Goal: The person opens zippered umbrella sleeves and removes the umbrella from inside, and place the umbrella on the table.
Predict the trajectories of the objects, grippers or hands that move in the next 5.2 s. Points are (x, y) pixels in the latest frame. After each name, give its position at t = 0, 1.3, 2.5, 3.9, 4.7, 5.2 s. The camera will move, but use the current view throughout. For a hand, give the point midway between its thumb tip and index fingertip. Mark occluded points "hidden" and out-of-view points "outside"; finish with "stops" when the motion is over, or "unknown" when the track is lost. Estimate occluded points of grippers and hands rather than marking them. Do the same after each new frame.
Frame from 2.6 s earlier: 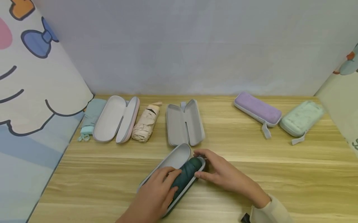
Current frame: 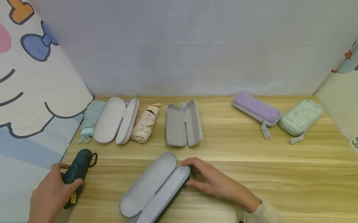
dark green folded umbrella: (75, 177) (67, 179) stops
dark green case with gray lining: (156, 190) (156, 189) (116, 181) (109, 182) (104, 181) (104, 180)
purple zippered umbrella case: (256, 109) (256, 109) (255, 109) (249, 124) (231, 153) (222, 165)
left hand: (79, 170) (141, 177) (101, 169) (99, 164) (134, 161) (158, 163)
right hand: (182, 171) (204, 156) (250, 111) (241, 121) (225, 149) (217, 161)

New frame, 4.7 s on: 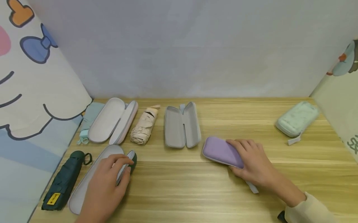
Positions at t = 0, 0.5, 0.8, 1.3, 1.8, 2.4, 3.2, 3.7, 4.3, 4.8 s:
purple zippered umbrella case: (229, 154) (220, 166) (212, 171) (201, 173) (198, 171) (195, 163) stops
left hand: (133, 163) (157, 164) (176, 172) (187, 175) (186, 170) (181, 163) stops
right hand: (223, 151) (215, 162) (207, 168) (198, 169) (200, 165) (213, 151) (217, 162) (215, 166) (218, 167) (219, 166)

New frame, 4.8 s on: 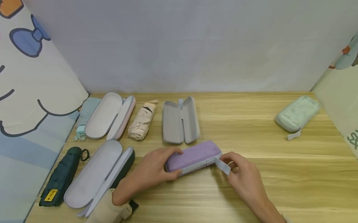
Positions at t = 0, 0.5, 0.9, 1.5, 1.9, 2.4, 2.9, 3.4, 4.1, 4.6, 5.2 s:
purple zippered umbrella case: (194, 159) (194, 159) (193, 160) (194, 166) (195, 169) (196, 171) (196, 172) (199, 178) stops
left hand: (180, 159) (180, 160) (180, 162) (180, 168) (179, 171) (179, 173) (179, 175) (183, 180) (182, 182) (183, 182) (185, 184)
right hand: (218, 162) (219, 160) (221, 159) (221, 158) (220, 158) (218, 155) (212, 155) (206, 159) (198, 160) (193, 160) (180, 159)

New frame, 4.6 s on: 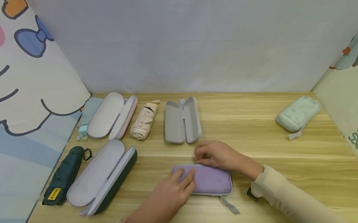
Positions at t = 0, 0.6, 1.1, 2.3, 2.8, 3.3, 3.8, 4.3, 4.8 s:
purple zippered umbrella case: (202, 180) (202, 180) (201, 179) (201, 179) (202, 178) (205, 177) (207, 173) (210, 167) (211, 163)
left hand: (185, 181) (187, 183) (188, 183) (177, 161) (175, 162) (176, 162) (176, 161) (176, 164) (178, 164)
right hand: (194, 160) (182, 159) (176, 159) (189, 175) (194, 174) (199, 172) (203, 168) (205, 163) (206, 160)

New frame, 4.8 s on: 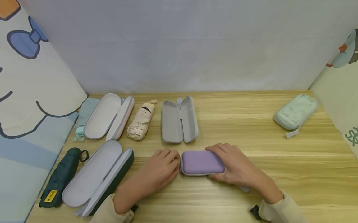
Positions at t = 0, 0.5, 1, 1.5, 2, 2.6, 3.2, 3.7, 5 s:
left hand: (176, 164) (177, 166) (178, 166) (180, 163) (179, 166) (181, 173) (188, 176) (193, 178) (202, 180)

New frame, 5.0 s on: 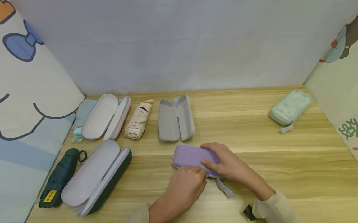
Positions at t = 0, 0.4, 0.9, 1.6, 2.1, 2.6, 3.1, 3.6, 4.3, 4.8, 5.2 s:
purple zippered umbrella case: (200, 162) (201, 162) (203, 164) (202, 171) (201, 170) (206, 170) (203, 169) (200, 172) (195, 173) stops
left hand: (199, 177) (190, 165) (186, 156) (191, 152) (209, 179) (210, 186) (206, 179) (186, 175) (171, 176) (193, 175) (199, 171)
right hand: (198, 152) (198, 151) (206, 161) (208, 178) (207, 144) (210, 145) (211, 143) (211, 146) stops

